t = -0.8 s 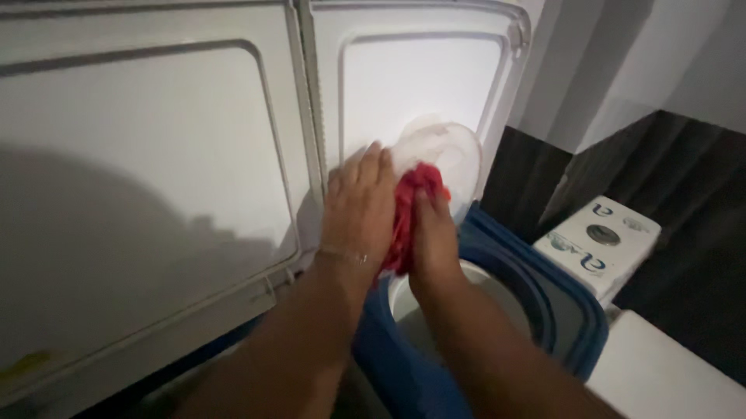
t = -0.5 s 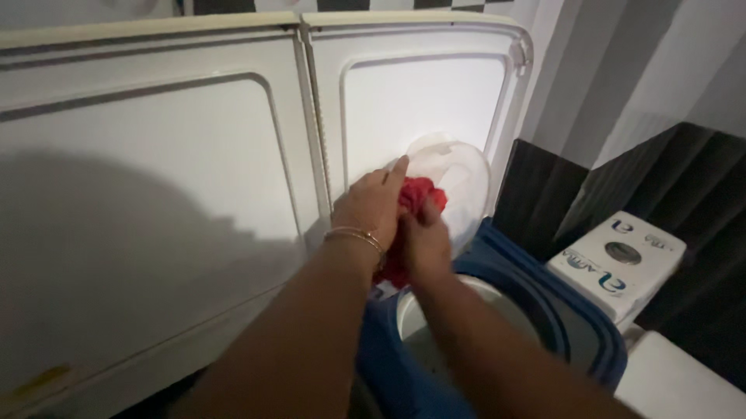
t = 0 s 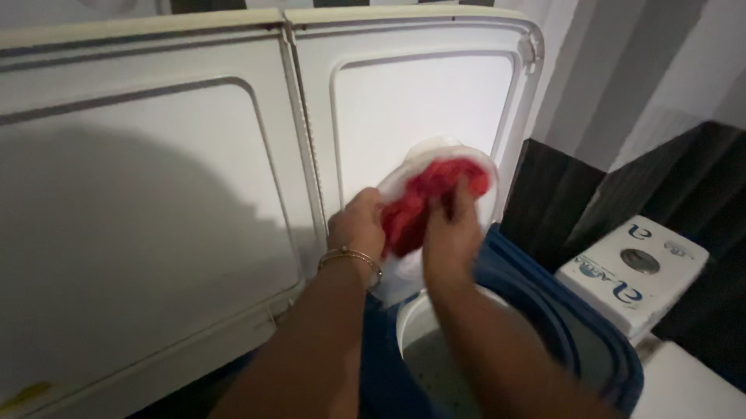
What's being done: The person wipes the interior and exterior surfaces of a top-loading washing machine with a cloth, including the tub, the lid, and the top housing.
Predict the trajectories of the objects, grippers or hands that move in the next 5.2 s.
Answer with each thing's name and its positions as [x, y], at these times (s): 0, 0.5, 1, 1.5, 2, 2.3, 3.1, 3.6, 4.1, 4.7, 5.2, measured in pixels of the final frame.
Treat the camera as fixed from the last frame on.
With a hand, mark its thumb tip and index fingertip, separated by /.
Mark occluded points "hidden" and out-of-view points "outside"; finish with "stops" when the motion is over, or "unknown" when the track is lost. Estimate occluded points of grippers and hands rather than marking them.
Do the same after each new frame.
red cloth: [429, 198] [439, 174] [447, 230] [470, 192] [458, 208] [482, 179] [473, 200] [471, 316] [457, 238] [456, 216] [466, 192]
round translucent inner spin-tub lid: [431, 209] [412, 220] [448, 215] [443, 214] [445, 214] [441, 208] [438, 207] [447, 208] [449, 197] stops
left hand: [377, 204]/[378, 201] [380, 214]/[385, 206] [446, 176]/[428, 156] [439, 177]/[441, 176] [440, 181]/[441, 171] [441, 187]/[439, 175] [428, 189]/[442, 170] [439, 191]/[441, 171] [436, 194]/[442, 170] [430, 192]/[442, 170] [439, 189]/[443, 171]
right hand: [433, 209]/[449, 184] [430, 191]/[462, 159] [403, 247]/[411, 232] [438, 207]/[451, 189] [432, 217]/[426, 205] [452, 190]/[456, 183] [461, 207]/[463, 189] [453, 304]/[444, 265] [466, 225]/[485, 221] [446, 219]/[463, 205] [449, 191]/[465, 178]

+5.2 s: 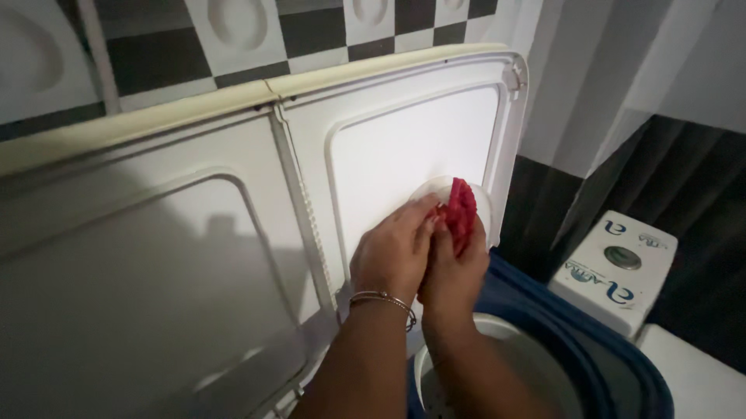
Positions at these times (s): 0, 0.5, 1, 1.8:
red cloth: [458, 215] [455, 221] [465, 208] [421, 179]
round translucent inner spin-tub lid: [443, 227] [444, 230] [435, 231] [430, 270]
left hand: [431, 218]/[432, 196] [425, 225]/[435, 196] [422, 221]/[430, 197] [410, 232]/[421, 209]
right hand: [441, 216]/[454, 198] [457, 218]/[478, 200] [470, 212]/[488, 201] [436, 197]/[451, 160]

